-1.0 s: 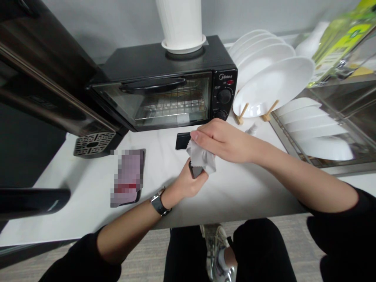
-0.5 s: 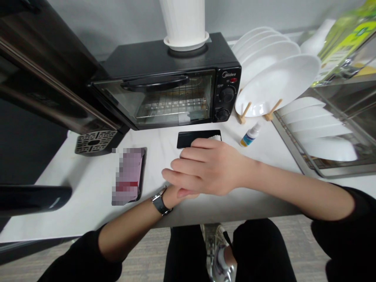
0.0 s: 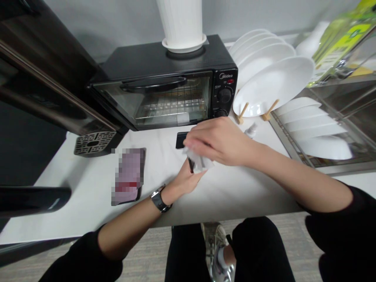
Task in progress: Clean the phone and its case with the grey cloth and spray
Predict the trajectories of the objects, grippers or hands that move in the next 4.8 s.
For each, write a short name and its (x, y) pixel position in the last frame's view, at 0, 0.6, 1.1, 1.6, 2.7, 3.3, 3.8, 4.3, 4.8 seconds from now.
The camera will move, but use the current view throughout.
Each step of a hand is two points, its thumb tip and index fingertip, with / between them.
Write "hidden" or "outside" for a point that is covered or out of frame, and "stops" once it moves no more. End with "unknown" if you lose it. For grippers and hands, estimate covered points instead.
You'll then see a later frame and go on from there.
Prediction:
translucent dark phone case: hidden (198, 166) (208, 175) (202, 168) (203, 170) (204, 168) (205, 168) (202, 169) (206, 172)
grey cleaning cloth: (199, 160) (211, 123) (210, 144) (197, 152) (204, 147) (205, 147) (202, 169) (206, 158) (210, 149)
right hand: (184, 141)/(196, 149) (208, 109)/(216, 124) (217, 145)/(214, 138) (201, 170)/(192, 167) (203, 169)/(196, 168) (210, 151)/(206, 152) (196, 180)/(194, 178) (206, 167)/(202, 155) (209, 150)/(207, 147)

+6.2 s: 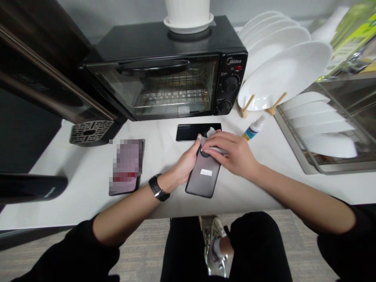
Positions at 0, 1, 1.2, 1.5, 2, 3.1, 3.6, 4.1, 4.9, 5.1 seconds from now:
translucent dark phone case: (206, 167) (207, 167) (207, 169) (207, 157) (202, 155) (200, 151) (205, 160) (207, 170) (207, 163) (205, 164)
grey cleaning cloth: (208, 139) (214, 136) (215, 146) (201, 177) (208, 139) (205, 181) (217, 140) (210, 165) (219, 139) (213, 152)
left hand: (202, 133)/(218, 137) (202, 136)/(221, 142) (203, 138)/(223, 144) (197, 130)/(213, 125) (188, 128)/(202, 118) (183, 129)/(197, 119) (193, 131)/(211, 126) (203, 137)/(220, 134) (198, 135)/(215, 138) (198, 133)/(215, 130)
right hand: (207, 150)/(204, 149) (212, 141)/(211, 139) (206, 149)/(209, 148) (195, 192)/(197, 189) (208, 147)/(208, 146) (202, 191)/(202, 192) (209, 144)/(209, 139) (200, 176)/(197, 172) (211, 142)/(211, 138) (203, 162)/(201, 157)

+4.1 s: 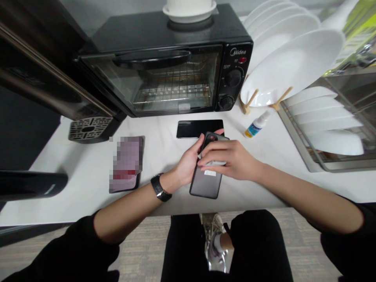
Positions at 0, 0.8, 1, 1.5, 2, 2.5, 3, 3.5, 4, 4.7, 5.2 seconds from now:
translucent dark phone case: (209, 168) (208, 160) (207, 161) (203, 152) (199, 150) (195, 148) (203, 156) (195, 135) (199, 142) (189, 130) (195, 143)
grey cleaning cloth: (211, 162) (221, 136) (214, 149) (211, 178) (217, 145) (206, 176) (218, 137) (206, 174) (218, 137) (205, 188) (214, 143)
left hand: (204, 134)/(222, 130) (199, 131)/(217, 135) (199, 130)/(217, 126) (193, 127)/(211, 122) unknown
right hand: (201, 173)/(198, 170) (212, 139)/(212, 135) (204, 159)/(202, 154) (207, 179)/(205, 181) (212, 145)/(207, 143) (206, 172)/(198, 174) (221, 136)/(211, 132) (208, 170)/(198, 174) (218, 133)/(216, 131) (204, 179)/(197, 181) (218, 138)/(211, 136)

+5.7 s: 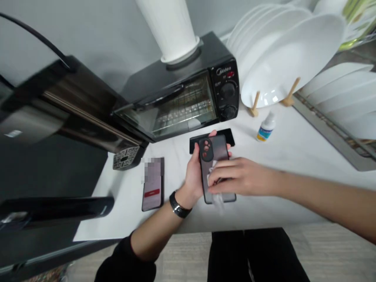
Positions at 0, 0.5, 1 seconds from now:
translucent dark phone case: (216, 167) (195, 162) (222, 179)
grey cleaning cloth: (216, 188) (243, 132) (239, 136)
left hand: (201, 142)/(217, 133) (200, 151)/(209, 132) (225, 156)/(218, 131)
right hand: (217, 188)/(212, 192) (244, 132)/(236, 130) (243, 131)/(235, 128)

